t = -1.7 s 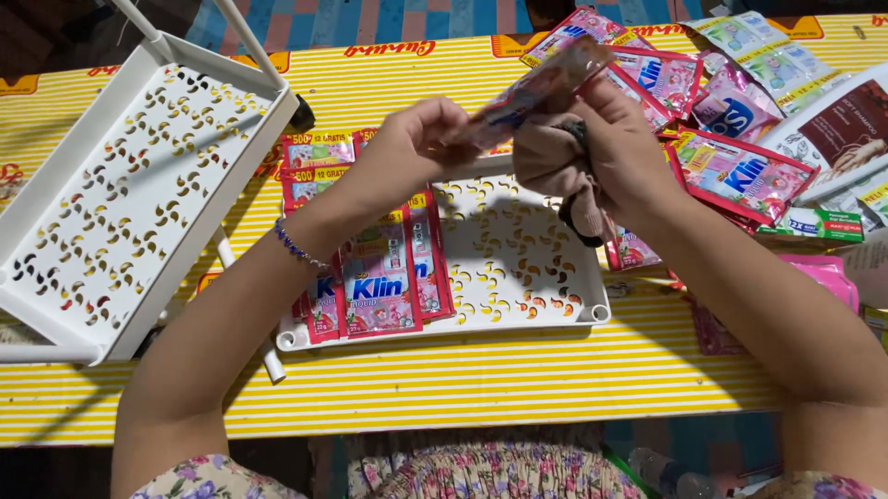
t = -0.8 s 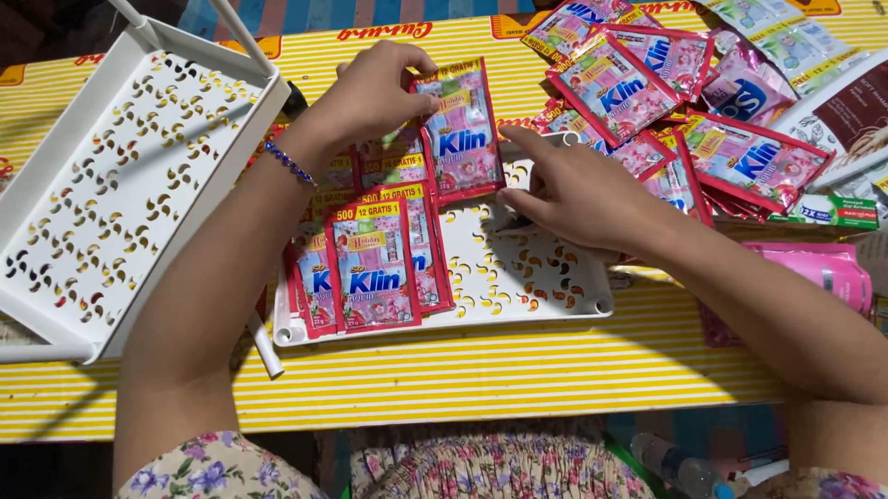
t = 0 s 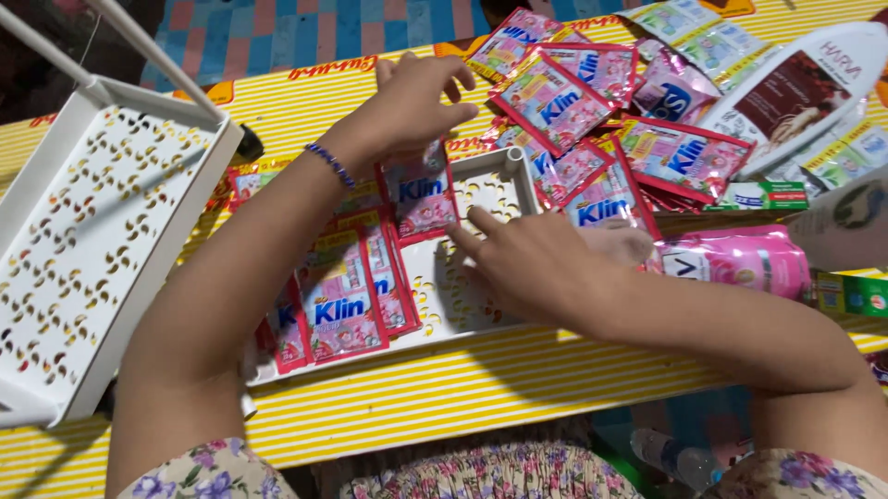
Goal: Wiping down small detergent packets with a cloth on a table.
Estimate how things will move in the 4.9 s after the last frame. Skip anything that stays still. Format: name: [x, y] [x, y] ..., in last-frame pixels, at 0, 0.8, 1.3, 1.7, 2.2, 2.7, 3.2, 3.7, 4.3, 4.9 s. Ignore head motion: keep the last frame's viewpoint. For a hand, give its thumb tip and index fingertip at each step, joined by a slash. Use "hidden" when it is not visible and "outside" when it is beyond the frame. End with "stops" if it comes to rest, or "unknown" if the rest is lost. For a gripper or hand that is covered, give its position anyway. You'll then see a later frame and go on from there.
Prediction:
beige wiping cloth: [617, 245] [615, 215] [467, 221] [442, 230] [432, 257] [406, 244] [397, 229] [391, 240] [381, 253] [377, 280]
pink Klin detergent packet: [551, 103] [503, 66] [396, 208] [405, 221] [412, 245] [403, 238] [410, 292] [410, 293] [397, 232] [393, 229]
left hand: [473, 114]/[467, 88] [459, 30]/[457, 38] [348, 204]/[367, 187] [364, 231]/[413, 250] [361, 241]/[424, 269] [339, 249]/[415, 247] [357, 256]/[414, 222] [358, 274]/[415, 232] [333, 282]/[393, 219] [323, 264]/[381, 251]
right hand: [467, 272]/[452, 223] [456, 282]/[446, 240] [431, 308]/[400, 299] [438, 288]/[392, 282] [417, 304]/[390, 311] [413, 296]/[375, 289] [420, 278]/[388, 267] [423, 289]/[385, 282] [416, 297]/[384, 284] [420, 312]/[382, 311]

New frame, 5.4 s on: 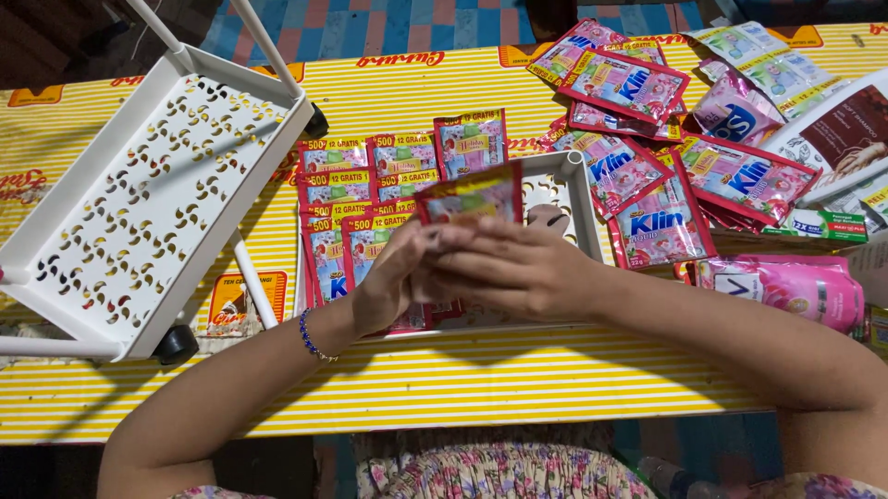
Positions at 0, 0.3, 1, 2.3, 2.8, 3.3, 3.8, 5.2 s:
beige wiping cloth: [444, 247] [452, 232] [444, 256] [534, 158] [555, 201] [521, 233] [478, 249] [465, 235]
pink Klin detergent packet: [472, 208] [480, 207] [465, 207] [464, 245] [494, 198] [467, 215] [461, 205] [473, 201]
left hand: [411, 238]/[467, 227] [419, 258]/[465, 206] [411, 247]/[468, 220] [449, 256]/[456, 206] [469, 259]/[417, 169] [425, 261]/[465, 217] [406, 205]/[473, 224] [393, 223]/[473, 227]
right hand: [470, 286]/[436, 282] [483, 271]/[448, 262] [474, 293]/[442, 292] [552, 176]/[552, 136] [518, 206]/[531, 138] [491, 258]/[465, 253] [471, 296]/[433, 293] [474, 300]/[446, 290]

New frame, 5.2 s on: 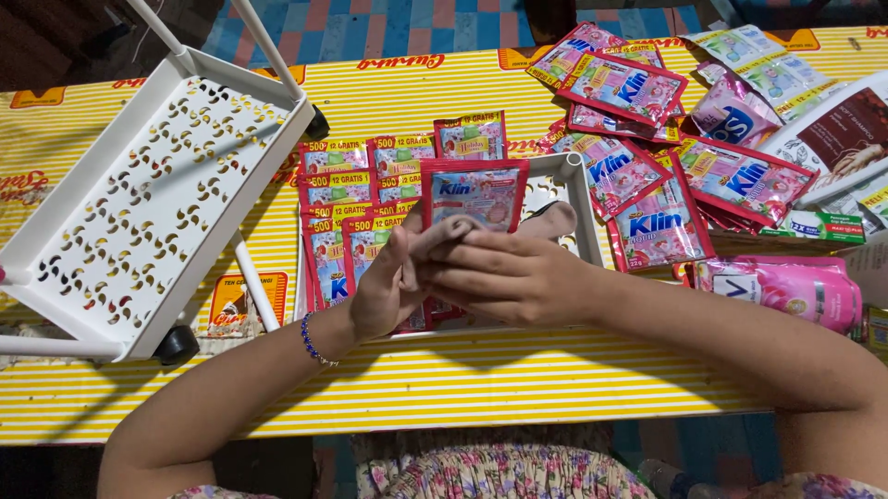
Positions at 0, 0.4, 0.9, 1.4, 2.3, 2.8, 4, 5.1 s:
beige wiping cloth: [465, 236] [465, 233] [464, 236] [464, 220] [465, 212] [491, 168] [431, 230] [440, 255]
pink Klin detergent packet: [473, 201] [469, 198] [472, 202] [476, 195] [472, 189] [464, 231] [405, 192] [416, 209]
left hand: [393, 224]/[473, 227] [393, 225]/[466, 204] [397, 229]/[475, 226] [416, 237]/[477, 210] [410, 232]/[484, 205] [427, 230]/[463, 190] [383, 264]/[468, 182] [361, 223]/[489, 190]
right hand: [474, 301]/[446, 290] [474, 301]/[444, 293] [480, 303]/[449, 296] [472, 290]/[440, 280] [470, 284]/[437, 266] [497, 234]/[459, 221] [471, 292]/[438, 279] [468, 304]/[432, 303]

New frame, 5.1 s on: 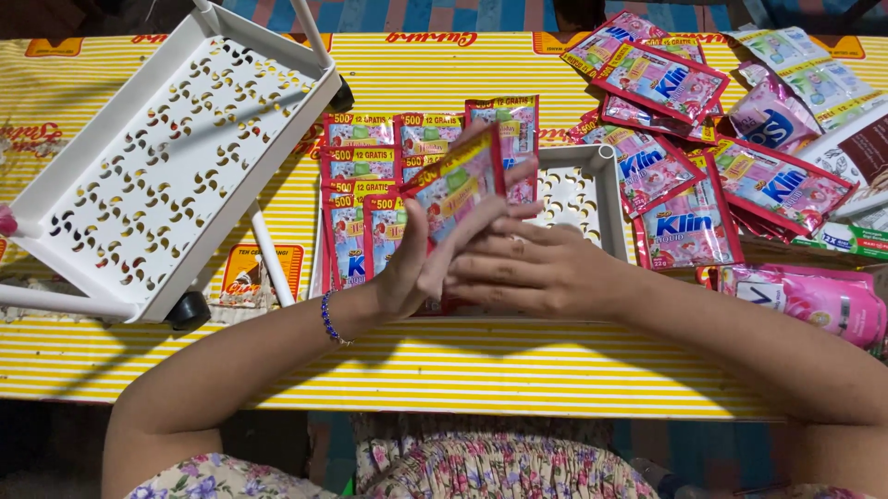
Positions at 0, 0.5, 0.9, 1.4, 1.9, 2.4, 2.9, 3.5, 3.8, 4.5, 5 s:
beige wiping cloth: [465, 238] [567, 186] [605, 182] [597, 208] [699, 206] [747, 224] [638, 278] [514, 244] [538, 175] [482, 199] [466, 199]
pink Klin detergent packet: [458, 187] [487, 201] [543, 162] [531, 183] [549, 177] [560, 172] [579, 150] stops
pink Klin detergent packet: [645, 165] [645, 165] [645, 165] [645, 165] [660, 148] [694, 173] [582, 189] [517, 176] [520, 190] [534, 146] [561, 132]
left hand: [396, 198]/[524, 174] [447, 193]/[486, 197] [468, 200]/[453, 130] [511, 263]/[531, 212] [507, 262]/[517, 216] [515, 258]/[522, 216] [510, 253]/[523, 200] [478, 209]/[480, 177] [463, 185]/[486, 203] [429, 175]/[487, 171] [419, 189]/[496, 173]
right hand: [490, 291]/[455, 288] [559, 180]/[538, 146] [582, 144]/[573, 136] [549, 162]/[574, 155] [640, 177]/[708, 152] [699, 190]/[706, 172] [602, 237]/[580, 221] [516, 261]/[511, 242] [533, 212]/[512, 199] [500, 290]/[455, 274] [492, 261]/[458, 253]

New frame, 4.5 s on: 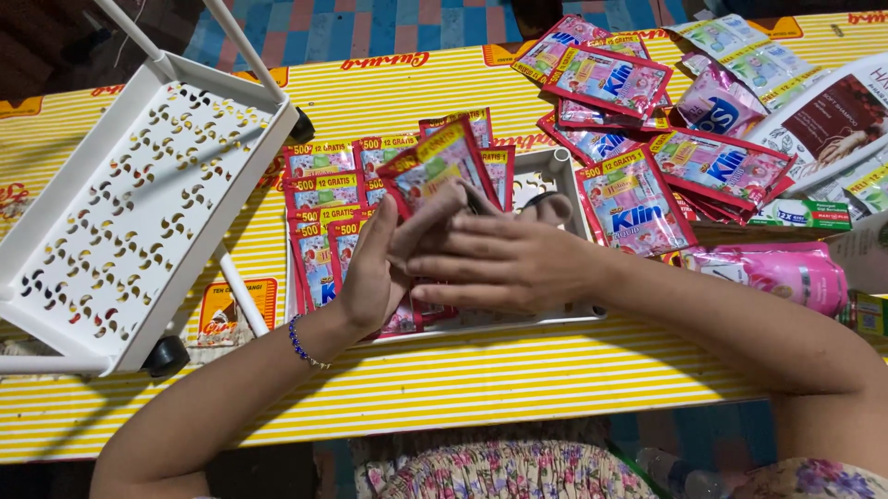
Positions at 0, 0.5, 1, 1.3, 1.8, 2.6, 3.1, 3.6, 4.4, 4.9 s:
beige wiping cloth: [437, 218] [420, 220] [490, 151] [460, 202] [434, 234] [418, 242] [428, 224] [434, 245] [523, 185] [442, 193]
pink Klin detergent packet: [437, 173] [432, 167] [455, 211] [425, 210] [417, 195] [418, 194] [425, 197] [416, 189] [434, 187] [442, 239]
left hand: [380, 201]/[439, 190] [364, 217]/[442, 192] [448, 235]/[449, 203] [456, 272]/[404, 168] [378, 204]/[437, 207] [363, 212]/[450, 206] [393, 249]/[448, 221] [375, 261]/[456, 235] [399, 196]/[387, 170] [421, 206]/[416, 174]
right hand: [466, 304]/[418, 293] [454, 276]/[416, 273] [483, 219]/[490, 138] [485, 268]/[468, 212] [463, 258]/[432, 237] [468, 282]/[424, 272] [458, 295]/[414, 283] [460, 342]/[415, 266] [492, 217]/[509, 174] [477, 233]/[457, 219]

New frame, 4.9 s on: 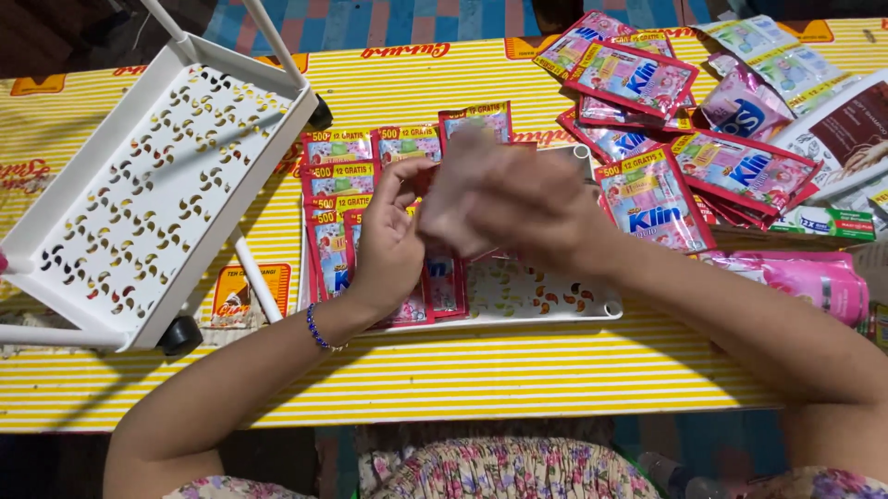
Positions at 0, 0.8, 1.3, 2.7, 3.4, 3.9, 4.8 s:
beige wiping cloth: [465, 187] [717, 200] [717, 207] [599, 180] [484, 225] [472, 219] [461, 246]
pink Klin detergent packet: [465, 233] [488, 227] [501, 229] hidden [494, 300] stops
pink Klin detergent packet: [652, 207] [652, 207] [659, 207] [487, 234] [477, 191] [485, 189] [492, 240]
left hand: [441, 199]/[438, 166] [460, 220]/[464, 171] [497, 298]/[506, 284] [475, 251]/[485, 220] [430, 211]/[481, 206] [432, 229]/[481, 226] [440, 244]/[488, 217]
right hand: [497, 228]/[479, 214] [643, 117]/[651, 96] [655, 207]/[644, 139] [608, 111]/[623, 74] [468, 285]/[428, 261] [478, 280]/[442, 251] [481, 277]/[450, 229]

